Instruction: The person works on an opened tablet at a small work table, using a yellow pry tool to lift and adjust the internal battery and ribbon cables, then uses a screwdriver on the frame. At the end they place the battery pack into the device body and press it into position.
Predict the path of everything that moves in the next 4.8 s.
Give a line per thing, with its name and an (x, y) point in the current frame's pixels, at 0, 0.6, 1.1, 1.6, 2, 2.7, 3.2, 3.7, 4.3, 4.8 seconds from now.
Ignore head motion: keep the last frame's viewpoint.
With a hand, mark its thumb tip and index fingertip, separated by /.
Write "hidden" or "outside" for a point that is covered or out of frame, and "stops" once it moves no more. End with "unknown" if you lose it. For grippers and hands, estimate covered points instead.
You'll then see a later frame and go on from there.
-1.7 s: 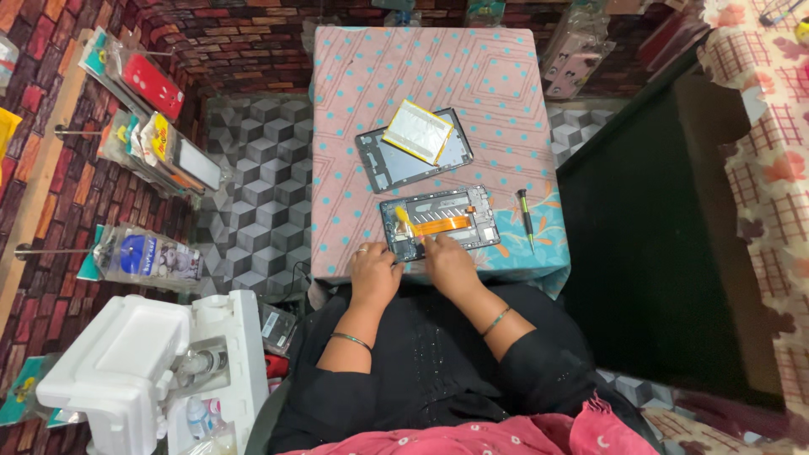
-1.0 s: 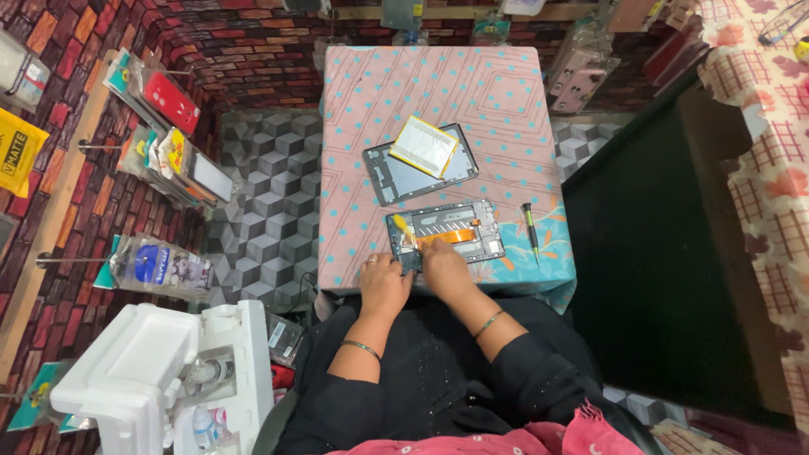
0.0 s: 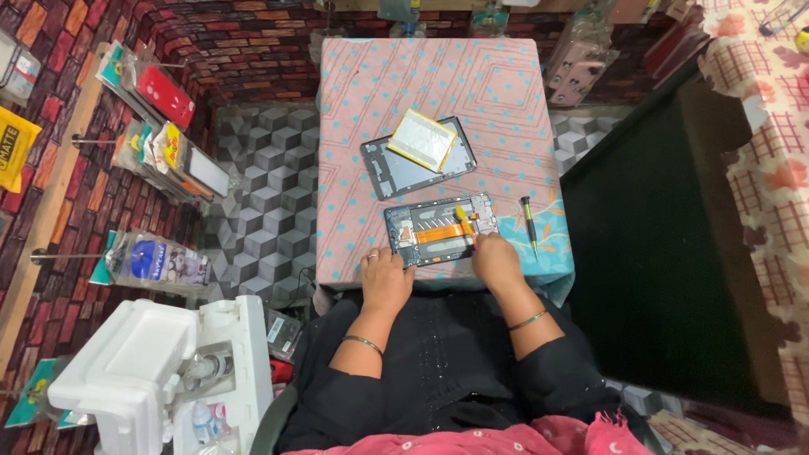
yellow and pink toothbrush: (475, 240) (492, 236) (489, 225) (492, 236) (497, 251) (504, 265) (439, 279) (452, 276) (505, 211) (502, 213)
right hand: (477, 245)/(478, 244) (490, 239)/(494, 233) (484, 228)/(488, 219) (491, 235)/(492, 234) (499, 255)/(499, 249) (505, 277)/(508, 268) (449, 291)/(444, 282) (462, 288)/(458, 278) (502, 220)/(505, 210) (443, 197)/(445, 181)

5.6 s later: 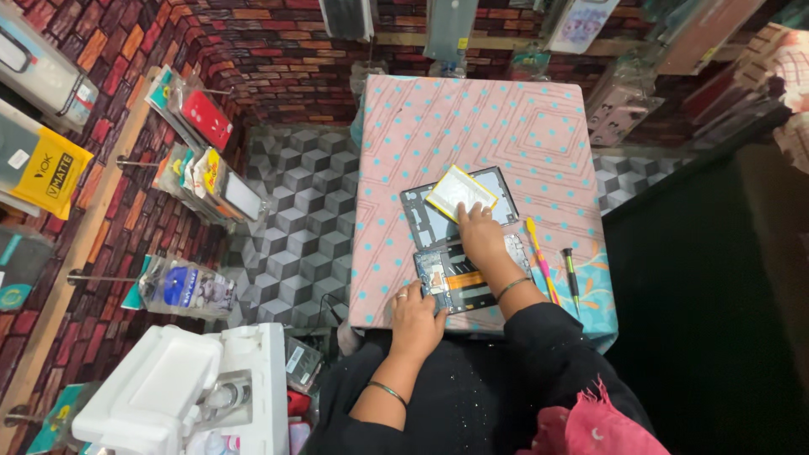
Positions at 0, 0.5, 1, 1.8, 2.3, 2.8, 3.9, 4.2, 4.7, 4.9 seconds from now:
yellow-edged battery pack: (461, 196) (511, 204) (484, 257) (469, 267) (470, 267) (470, 266) (466, 272) stops
left hand: (446, 312)/(431, 301) (441, 307)/(428, 295) (433, 302)/(419, 291) (418, 301)/(411, 278) (438, 316)/(437, 281) (426, 304)/(418, 267) (437, 314)/(437, 288) (441, 314)/(438, 288) (442, 315)/(435, 284) (462, 335)/(466, 306)
right hand: (466, 224)/(459, 194) (538, 211)/(543, 179) (479, 277)/(483, 252) (513, 271)/(512, 258) (494, 277)/(497, 255) (492, 271)/(497, 244) (498, 275)/(495, 258) (503, 273)/(498, 251) (506, 275)/(502, 253) (508, 275)/(506, 252)

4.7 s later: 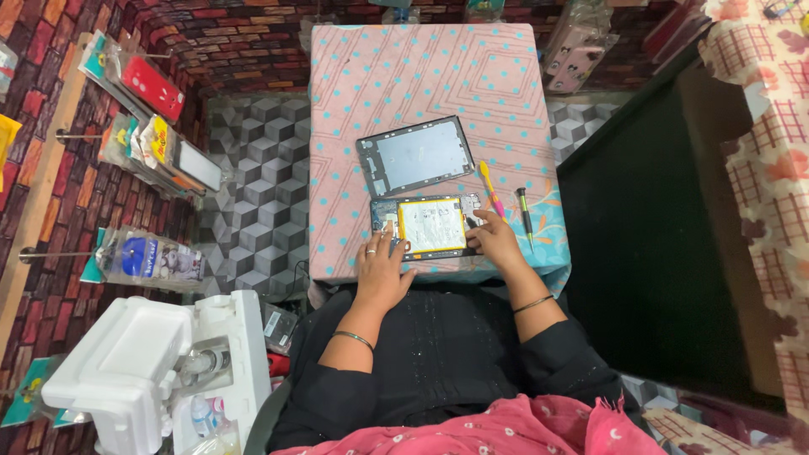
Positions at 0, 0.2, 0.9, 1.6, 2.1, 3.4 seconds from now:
left hand: (413, 271)/(404, 241) (434, 287)/(436, 259) (438, 290)/(427, 251) (438, 290)/(424, 249) stops
right hand: (474, 227)/(470, 206) (475, 226)/(473, 205) (458, 223)/(455, 203) (462, 219)/(461, 205) (461, 235)/(462, 206) (451, 238)/(453, 217)

